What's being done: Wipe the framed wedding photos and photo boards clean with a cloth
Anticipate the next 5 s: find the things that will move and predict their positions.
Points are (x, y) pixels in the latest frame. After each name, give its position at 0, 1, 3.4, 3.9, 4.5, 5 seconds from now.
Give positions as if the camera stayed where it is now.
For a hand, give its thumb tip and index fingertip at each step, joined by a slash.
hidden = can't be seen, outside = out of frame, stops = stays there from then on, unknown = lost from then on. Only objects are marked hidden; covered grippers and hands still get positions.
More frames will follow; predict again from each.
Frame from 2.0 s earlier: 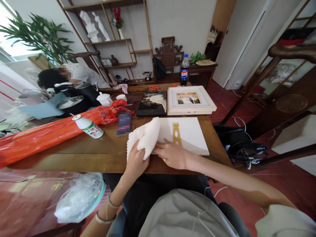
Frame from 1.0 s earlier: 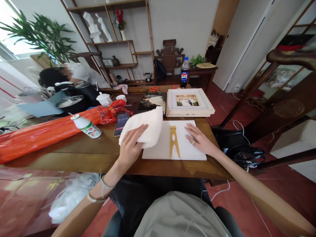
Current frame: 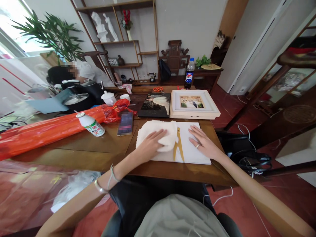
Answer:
white cloth: (157, 136) (156, 126) (179, 127) (182, 156) (186, 162) (166, 132)
left hand: (159, 148)/(163, 148) (161, 136)/(167, 132) (189, 133)/(188, 134) (195, 168)/(193, 160) (201, 178)/(201, 169) (178, 143)/(179, 141)
right hand: (190, 140)/(187, 129) (190, 140)/(187, 130) (195, 141)/(189, 135) (198, 142)/(191, 131) (199, 139)/(191, 131) (195, 141)/(189, 132)

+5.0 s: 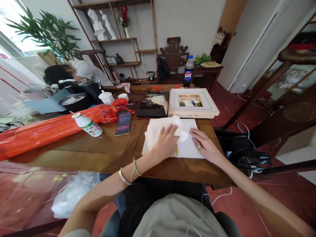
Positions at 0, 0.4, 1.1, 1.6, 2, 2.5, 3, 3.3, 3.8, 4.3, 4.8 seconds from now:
white cloth: (164, 132) (171, 151) (161, 158) (148, 133) (146, 132) (146, 136) (162, 151) (159, 130) (161, 141) (167, 159) (152, 142)
left hand: (176, 143)/(177, 140) (181, 165)/(182, 163) (165, 176)/(166, 178) (154, 143)/(159, 140) (151, 143)/(157, 139) (152, 148)/(158, 143) (167, 166)/(168, 166) (165, 141)/(168, 140) (169, 153)/(174, 150) (176, 177)/(176, 176) (160, 155)/(164, 151)

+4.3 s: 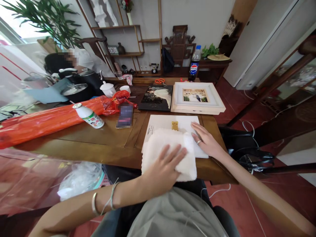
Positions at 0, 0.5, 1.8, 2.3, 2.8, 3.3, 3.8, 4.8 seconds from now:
white cloth: (169, 154) (154, 136) (153, 125) (152, 148) (154, 120) (153, 143) (154, 124) (172, 118)
left hand: (177, 172)/(177, 171) (161, 150)/(166, 146) (163, 135)/(162, 133) (160, 165)/(161, 165) (162, 124)/(159, 126) (162, 159)/(164, 159) (163, 131)/(159, 131) (177, 123)/(179, 125)

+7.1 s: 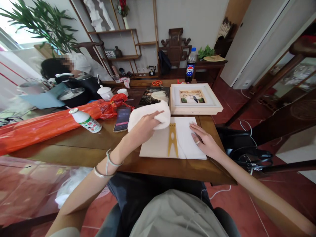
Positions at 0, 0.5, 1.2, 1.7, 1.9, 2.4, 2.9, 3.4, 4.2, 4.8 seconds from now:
white cloth: (150, 117) (163, 140) (168, 132) (164, 131) (160, 128) (157, 145) (150, 132) (148, 129) (151, 133) (159, 151)
left hand: (152, 127)/(161, 126) (176, 156)/(176, 155) (181, 145)/(181, 145) (178, 145)/(176, 143) (171, 141)/(169, 139) (168, 163)/(165, 163) (158, 147)/(157, 148) (155, 140)/(154, 141) (157, 147)/(156, 147) (165, 167)/(162, 169)

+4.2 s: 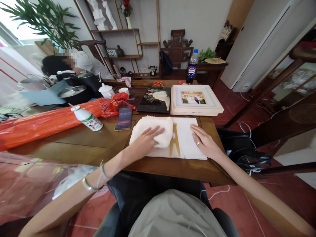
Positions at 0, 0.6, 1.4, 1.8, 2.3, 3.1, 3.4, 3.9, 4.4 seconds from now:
white cloth: (152, 132) (160, 150) (173, 122) (152, 121) (180, 120) (181, 155) (174, 132) (180, 157) (169, 144)
left hand: (158, 147)/(156, 146) (166, 167)/(162, 168) (186, 130)/(180, 129) (161, 126)/(157, 129) (195, 124)/(187, 124) (194, 171)/(191, 166) (187, 141)/(183, 139) (194, 174)/(192, 168) (179, 162)/(177, 160)

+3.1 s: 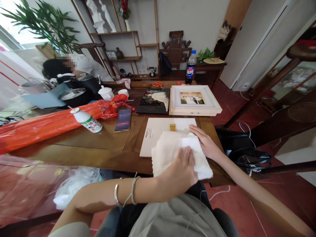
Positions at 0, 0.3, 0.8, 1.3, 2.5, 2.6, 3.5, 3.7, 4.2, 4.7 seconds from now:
white cloth: (180, 155) (173, 132) (178, 157) (167, 144) (159, 151) (160, 151) (149, 152) (148, 139) (150, 127) (154, 130)
left hand: (192, 171)/(190, 166) (185, 141)/(182, 139) (192, 174)/(191, 169) (178, 163)/(176, 160) (167, 168)/(166, 168) (166, 170)/(166, 169) (159, 175)/(155, 174) (157, 155)/(155, 155) (155, 140)/(153, 139) (162, 143)/(159, 139)

